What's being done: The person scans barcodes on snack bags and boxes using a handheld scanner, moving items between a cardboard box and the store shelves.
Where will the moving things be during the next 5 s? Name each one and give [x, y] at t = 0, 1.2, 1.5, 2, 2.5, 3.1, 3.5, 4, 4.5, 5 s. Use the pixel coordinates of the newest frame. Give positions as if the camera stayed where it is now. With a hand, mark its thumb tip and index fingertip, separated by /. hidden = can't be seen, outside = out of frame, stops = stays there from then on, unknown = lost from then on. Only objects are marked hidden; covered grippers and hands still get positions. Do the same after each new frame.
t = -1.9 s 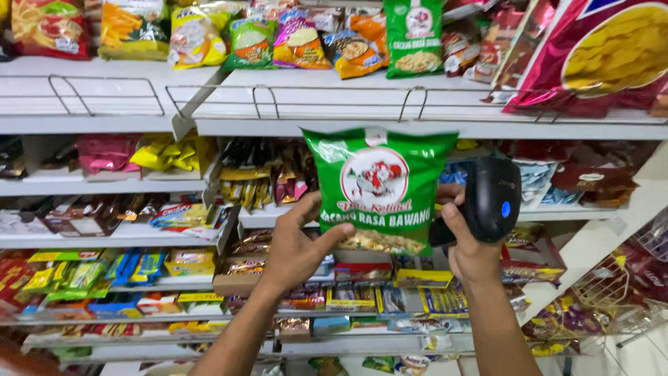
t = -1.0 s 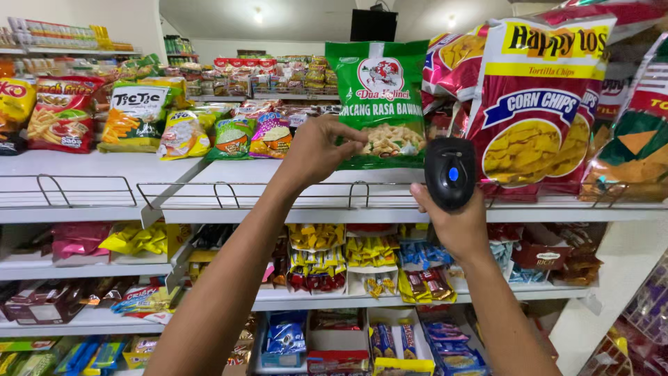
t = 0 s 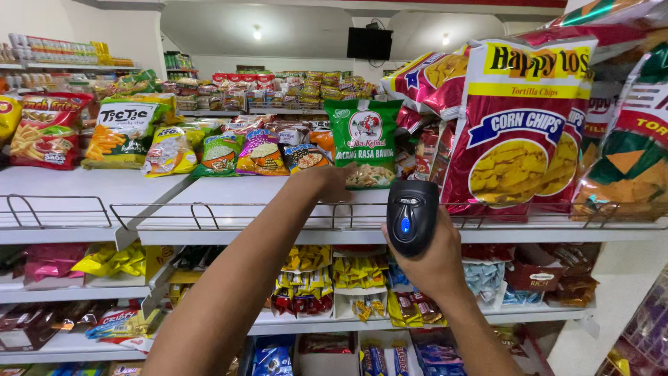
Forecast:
black handheld barcode scanner: [412, 216] outside outside outside outside outside outside outside outside outside
left hand: [347, 200]/[353, 163] outside outside outside outside outside outside outside outside outside
right hand: [384, 228]/[404, 210] outside outside outside outside outside outside outside outside outside

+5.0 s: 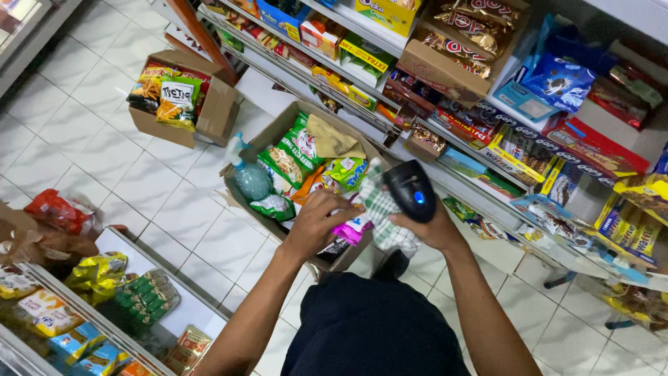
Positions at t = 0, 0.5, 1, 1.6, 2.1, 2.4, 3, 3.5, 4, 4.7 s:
black handheld barcode scanner: [411, 191] [408, 199] [383, 211] [396, 205] [402, 213] [442, 202] [457, 206] [456, 204] [405, 241] [400, 228]
purple Tic Tac snack bag: [354, 222] [344, 211] [315, 216] [312, 212] [353, 209] [390, 195] [399, 193] [390, 183] [377, 169] [355, 171]
green and white checkered cloth: [385, 214] [385, 239] [347, 269] [372, 212] [379, 242] stops
left hand: [344, 221]/[360, 208] [337, 210]/[354, 201] [292, 190]/[305, 190] [285, 181]/[296, 176] [328, 172]/[341, 170] [355, 184]/[353, 168] [389, 227]/[399, 195] [382, 219]/[384, 177] [377, 218]/[377, 167] [357, 220]/[358, 174]
right hand: [394, 223]/[396, 190] [399, 236]/[387, 197] [379, 239]/[382, 210] [377, 218]/[388, 217] [388, 229]/[388, 215] [410, 218]/[422, 205] [427, 216]/[433, 204] [425, 215]/[433, 204] [390, 268]/[389, 264] [379, 250]/[378, 244]

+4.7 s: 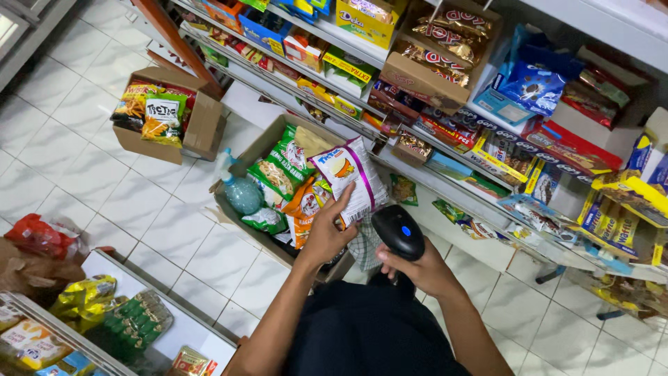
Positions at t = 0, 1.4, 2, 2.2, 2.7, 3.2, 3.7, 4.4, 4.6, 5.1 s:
black handheld barcode scanner: [399, 233] outside hidden hidden hidden hidden hidden hidden hidden [428, 137]
purple Tic Tac snack bag: [351, 180] [545, 122] hidden hidden hidden hidden hidden hidden hidden hidden
left hand: [355, 228]/[354, 182] [473, 148]/[479, 107] unknown
right hand: [380, 256]/[378, 250] [574, 135]/[646, 80] unknown

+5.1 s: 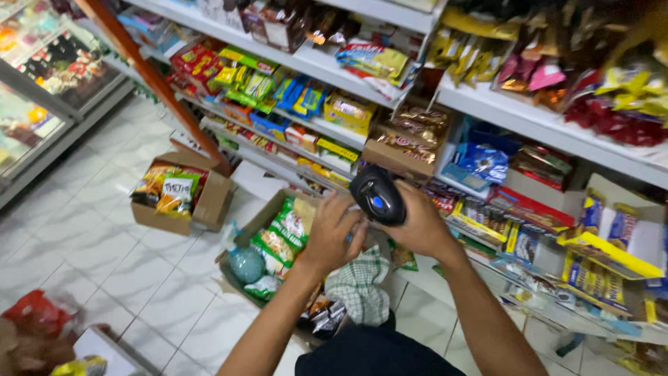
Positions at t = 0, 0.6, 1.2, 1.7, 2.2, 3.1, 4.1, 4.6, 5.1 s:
black handheld barcode scanner: [378, 196] [371, 269] [372, 265] [368, 258] [384, 256] [380, 257] [338, 258] [331, 270] [366, 261]
green and white checkered cloth: [360, 287] [346, 275] [326, 281] [324, 287] [328, 282] [322, 276] [246, 309] [255, 316] [240, 306]
left hand: [366, 227]/[364, 218] [353, 301]/[343, 268] [301, 262]/[325, 261] [315, 271]/[331, 274] [324, 275]/[315, 266] [303, 266]/[317, 258] [281, 265]/[285, 261] [290, 268]/[290, 258] [258, 284]/[267, 280]
right hand: [374, 219]/[380, 191] [363, 285]/[369, 276] [355, 283]/[357, 276] [354, 272]/[357, 265] [361, 274]/[368, 251] [362, 271]/[363, 261] [326, 275]/[329, 262] [315, 287]/[325, 265] [364, 292]/[352, 260]

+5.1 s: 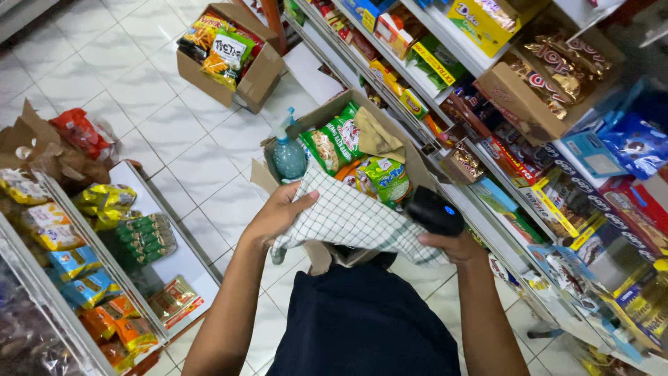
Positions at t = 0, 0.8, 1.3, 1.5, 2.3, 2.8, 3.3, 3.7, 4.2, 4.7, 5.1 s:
black handheld barcode scanner: [434, 212] [365, 227] [380, 214] [405, 219] [429, 229] [415, 227] [425, 224] [425, 211] [431, 214] stops
green and white checkered cloth: [355, 219] [309, 216] [335, 226] [346, 234] [418, 204] [437, 186] stops
orange Dua Kelinci peanut bag: [352, 173] [352, 173] [352, 173] [352, 173] [352, 173] [358, 185] [364, 183] [388, 196] [393, 203] [397, 206] [404, 198]
left hand: [317, 193]/[326, 192] [265, 228]/[284, 224] [339, 212]/[329, 197] [353, 216]/[346, 211] [399, 238]/[404, 229] [349, 189]/[340, 173] [343, 180]/[341, 182] [356, 163]/[360, 169] [382, 209]/[371, 190] [376, 201]/[377, 187] [393, 211]/[384, 193]
right hand: [420, 243]/[417, 205] [366, 251]/[361, 233] [368, 230]/[372, 228] [389, 233]/[393, 222] [410, 235]/[421, 227] [398, 236]/[410, 227] [404, 233]/[410, 231] [395, 229]/[405, 212] [405, 227]/[412, 215] [405, 231]/[413, 209] [403, 223]/[410, 212]

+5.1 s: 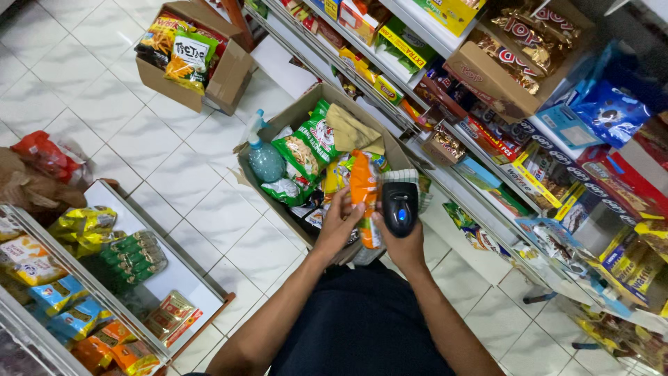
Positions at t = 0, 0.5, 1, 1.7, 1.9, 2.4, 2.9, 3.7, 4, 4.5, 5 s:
black handheld barcode scanner: [400, 208] [404, 195] [405, 195] [396, 208] [394, 225] [391, 236] [434, 209] [598, 213] outside outside hidden
orange Dua Kelinci peanut bag: [364, 198] [353, 200] [360, 205] [330, 193] [332, 189] [337, 180] [404, 187] [523, 199] [632, 231] outside hidden
left hand: [364, 206]/[353, 187] [340, 197]/[346, 191] [356, 229]/[359, 202] [337, 216]/[325, 187] [339, 214]/[325, 183] [342, 210]/[330, 179] [404, 258]/[398, 214] [484, 215]/[491, 176] [563, 225]/[579, 182] outside unknown
right hand: [374, 218]/[380, 204] [379, 212]/[385, 201] [378, 211]/[384, 202] [378, 216]/[392, 209] [379, 241]/[382, 244] [374, 254]/[380, 256] [393, 222]/[414, 197] [529, 210]/[564, 193] [631, 239]/outside outside unknown

